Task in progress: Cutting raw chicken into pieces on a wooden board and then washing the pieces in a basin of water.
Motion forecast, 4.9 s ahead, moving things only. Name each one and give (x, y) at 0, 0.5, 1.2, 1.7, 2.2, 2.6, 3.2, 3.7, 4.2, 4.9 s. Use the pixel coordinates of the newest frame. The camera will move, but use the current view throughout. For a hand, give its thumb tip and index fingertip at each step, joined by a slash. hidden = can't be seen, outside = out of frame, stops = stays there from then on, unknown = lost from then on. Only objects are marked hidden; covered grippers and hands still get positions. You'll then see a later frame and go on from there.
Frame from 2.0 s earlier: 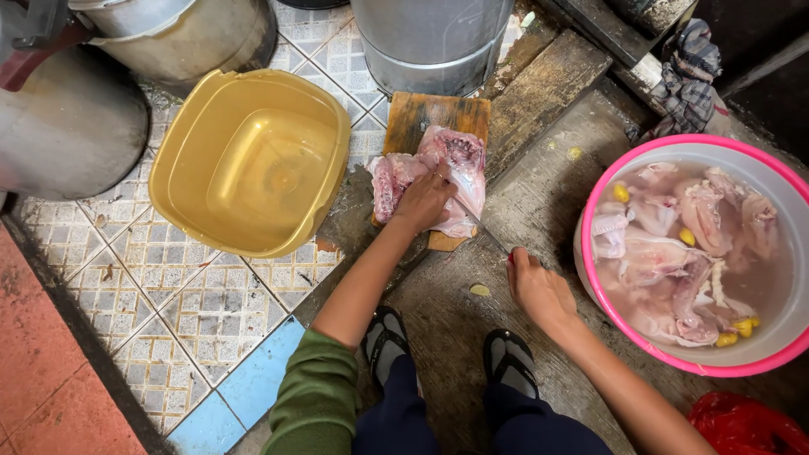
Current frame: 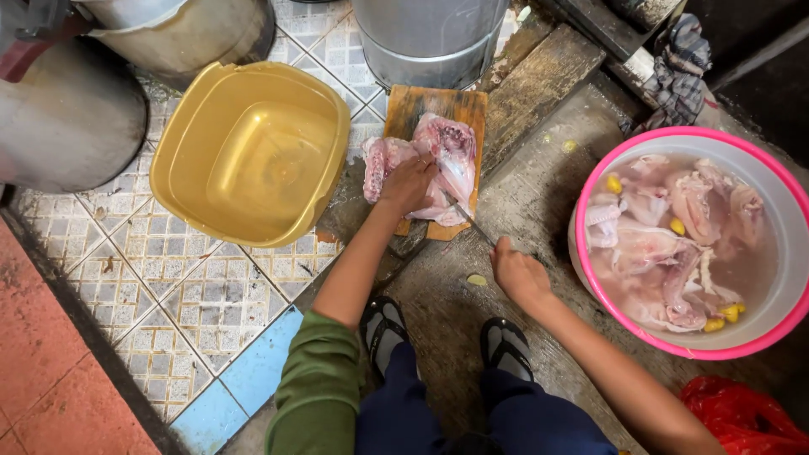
red-handled kitchen knife: (479, 231) (493, 245) (463, 220) (472, 223) (445, 204) (426, 181) (465, 205) (475, 222) (445, 187) (424, 163)
large raw chicken piece: (423, 168) (422, 165) (416, 168) (414, 165) (410, 167) (407, 163) (421, 167) (422, 174) stops
left hand: (429, 205)/(433, 173) (425, 196)/(429, 169) (419, 201)/(428, 170) (418, 201)/(427, 169) (410, 193)/(402, 166) (410, 195)/(403, 166) (420, 192)/(419, 163) (422, 191)/(419, 166) (422, 188)/(414, 163) (420, 185)/(415, 158)
right hand: (491, 254)/(503, 260) (509, 274)/(522, 276) (473, 242)/(486, 248) (485, 245)/(498, 247) (454, 231)/(466, 238) (431, 204)/(442, 208) (477, 233)/(491, 235) (482, 248)/(494, 257) (451, 212)/(462, 219) (434, 187)/(441, 190)

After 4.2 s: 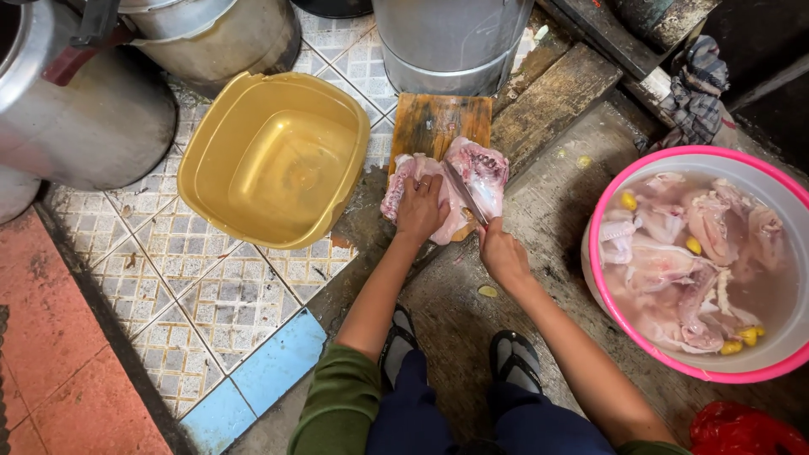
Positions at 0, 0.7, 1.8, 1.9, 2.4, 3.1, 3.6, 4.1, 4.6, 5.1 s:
red-handled kitchen knife: (470, 202) (449, 178) (490, 235) (491, 238) (490, 238) (485, 242) (521, 176) (531, 186) (567, 199) (547, 196)
left hand: (446, 202)/(439, 177) (444, 198)/(440, 172) (447, 187)/(437, 168) (440, 184)/(433, 168) (432, 176)/(431, 174) (423, 173)/(424, 179) (424, 175)/(424, 180) (465, 165)/(485, 125) (489, 167)/(495, 167) (469, 169)/(454, 140)
right hand: (475, 228)/(486, 235) (458, 201)/(464, 204) (508, 266)/(520, 272) (508, 267)/(520, 273) (501, 267)/(512, 275) (495, 266)/(505, 274) (520, 198)/(530, 207) (507, 192)/(520, 195) (548, 198)/(551, 200) (531, 204)/(534, 203)

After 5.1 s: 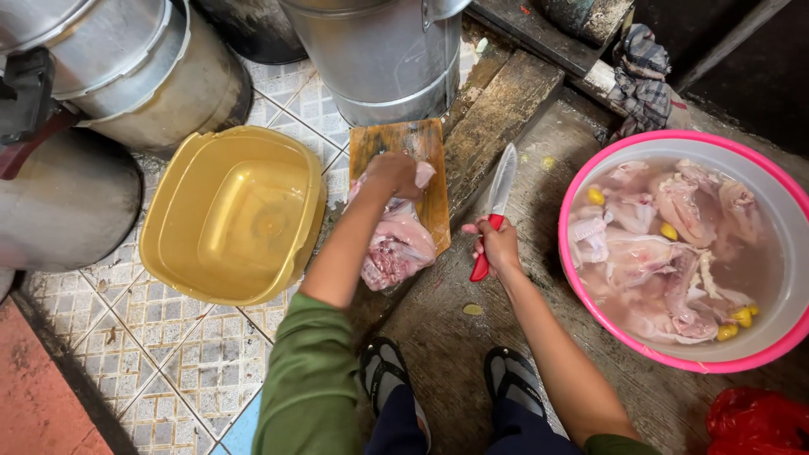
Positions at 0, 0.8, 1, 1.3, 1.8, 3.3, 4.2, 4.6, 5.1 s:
red-handled kitchen knife: (496, 211) (447, 196) (435, 169) (430, 175) (426, 185) (418, 203) (401, 225) (404, 222) (394, 224)
large raw chicken piece: (396, 227) (414, 155) (415, 155) (413, 156) (416, 157) (386, 213) stops
left hand: (419, 196)/(401, 170) (426, 129)/(405, 104) (432, 125)/(412, 99) (431, 128)/(416, 99) (435, 124)/(419, 94) (352, 216)/(340, 211) (365, 215)/(358, 216) (354, 218)/(348, 223) (356, 213)/(349, 216)
right hand: (481, 221)/(485, 219) (443, 202)/(438, 208) (431, 170)/(424, 179) (423, 168)/(417, 194) (422, 182)/(416, 191) (416, 227)/(427, 232) (408, 246)/(423, 248) (412, 244)/(426, 247) (402, 244)/(413, 248)

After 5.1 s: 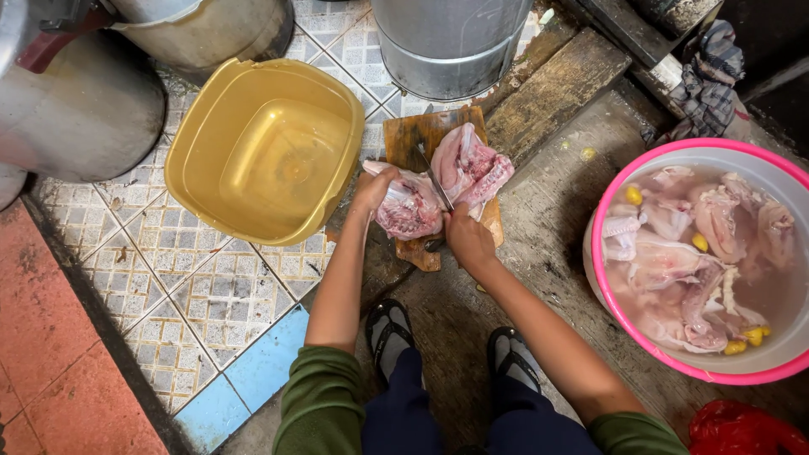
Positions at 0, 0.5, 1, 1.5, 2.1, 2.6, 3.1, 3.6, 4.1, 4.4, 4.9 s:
red-handled kitchen knife: (441, 193) (452, 197) (452, 194) (451, 196) (454, 198) (448, 209) (449, 204) (448, 197) (447, 204) (453, 194) (445, 212)
large raw chicken piece: (437, 185) (448, 180) (445, 180) (442, 186) (450, 178) (446, 185) (449, 193) (443, 187) (443, 196) (443, 190) (446, 205)
left hand: (405, 175)/(391, 177) (419, 169)/(406, 167) (416, 171)/(407, 174) (408, 180)/(399, 178) (439, 216)/(431, 189) (434, 229)/(424, 201) (420, 242)/(413, 229) (410, 246)/(409, 239) stops
right hand: (446, 216)/(456, 222) (460, 219)/(473, 222) (460, 215)/(473, 219) (457, 218)/(468, 226) (463, 223)/(474, 230) (455, 235)/(464, 237) (451, 229)/(459, 229) (452, 228)/(462, 231) (450, 229)/(461, 233) (448, 218)/(457, 226) (449, 227)/(458, 233)

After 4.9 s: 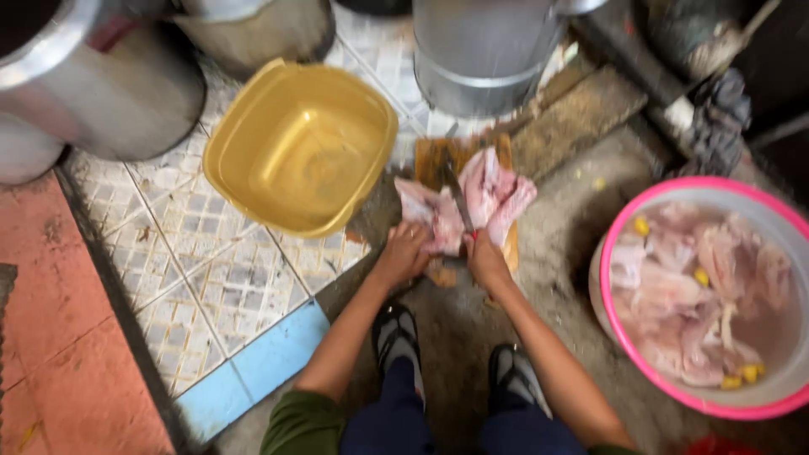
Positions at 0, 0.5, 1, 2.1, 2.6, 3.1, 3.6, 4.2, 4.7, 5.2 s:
red-handled kitchen knife: (463, 210) (462, 208) (485, 233) (480, 216) (478, 214) (478, 216) (479, 214) (480, 212) (468, 214) (484, 211)
large raw chicken piece: (464, 202) (462, 199) (465, 190) (475, 185) (473, 184) (475, 185) (475, 183) (475, 182) (466, 183) (464, 182)
left hand: (426, 242)/(428, 231) (428, 242)/(427, 235) (463, 235)/(441, 187) (474, 235)/(450, 186) (471, 232)/(447, 184) (474, 233)/(448, 184) (473, 231)/(448, 183) (474, 230)/(449, 182) (476, 227)/(447, 187) (466, 237)/(444, 193)
right hand: (466, 224)/(473, 231) (466, 228)/(475, 233) (497, 264)/(503, 265) (487, 236)/(495, 240) (482, 236)/(489, 242) (485, 236)/(492, 242) (484, 236)/(491, 242) (485, 236)/(493, 242) (484, 235)/(487, 231) (495, 226)/(508, 227)

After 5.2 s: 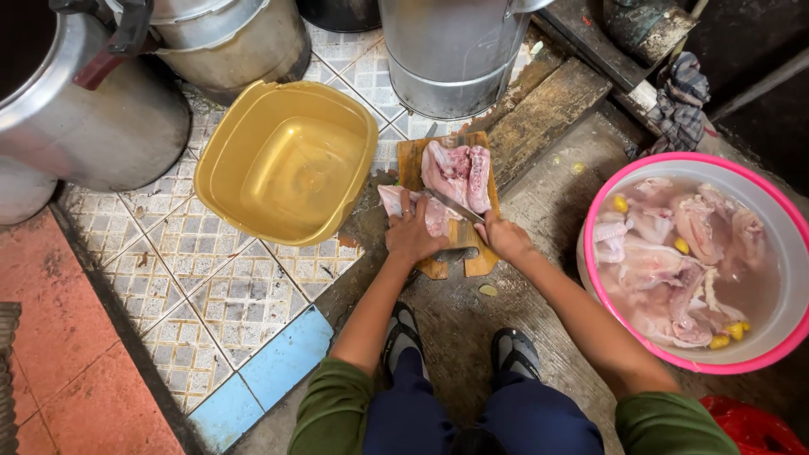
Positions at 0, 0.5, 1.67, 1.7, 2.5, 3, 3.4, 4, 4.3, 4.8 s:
red-handled kitchen knife: (464, 212) (483, 227) (467, 228) (467, 229) (502, 237) (524, 257) (528, 273) (512, 248) (508, 205) (443, 205)
left hand: (447, 238)/(424, 199) (444, 237)/(421, 200) (447, 234)/(422, 198) (447, 234)/(422, 197) (443, 231)/(419, 203) (439, 210)/(438, 201) (441, 204)/(436, 203) (448, 226)/(447, 212) (449, 227)/(446, 212) (443, 243)/(404, 207)
right hand: (475, 225)/(489, 226) (500, 254)/(503, 241) (491, 254)/(485, 250) (486, 252)/(483, 251) (534, 264)/(534, 262) (527, 277)/(535, 285) (528, 290)/(529, 299) (508, 265)/(515, 275) (484, 224)/(497, 226) (451, 226)/(458, 228)

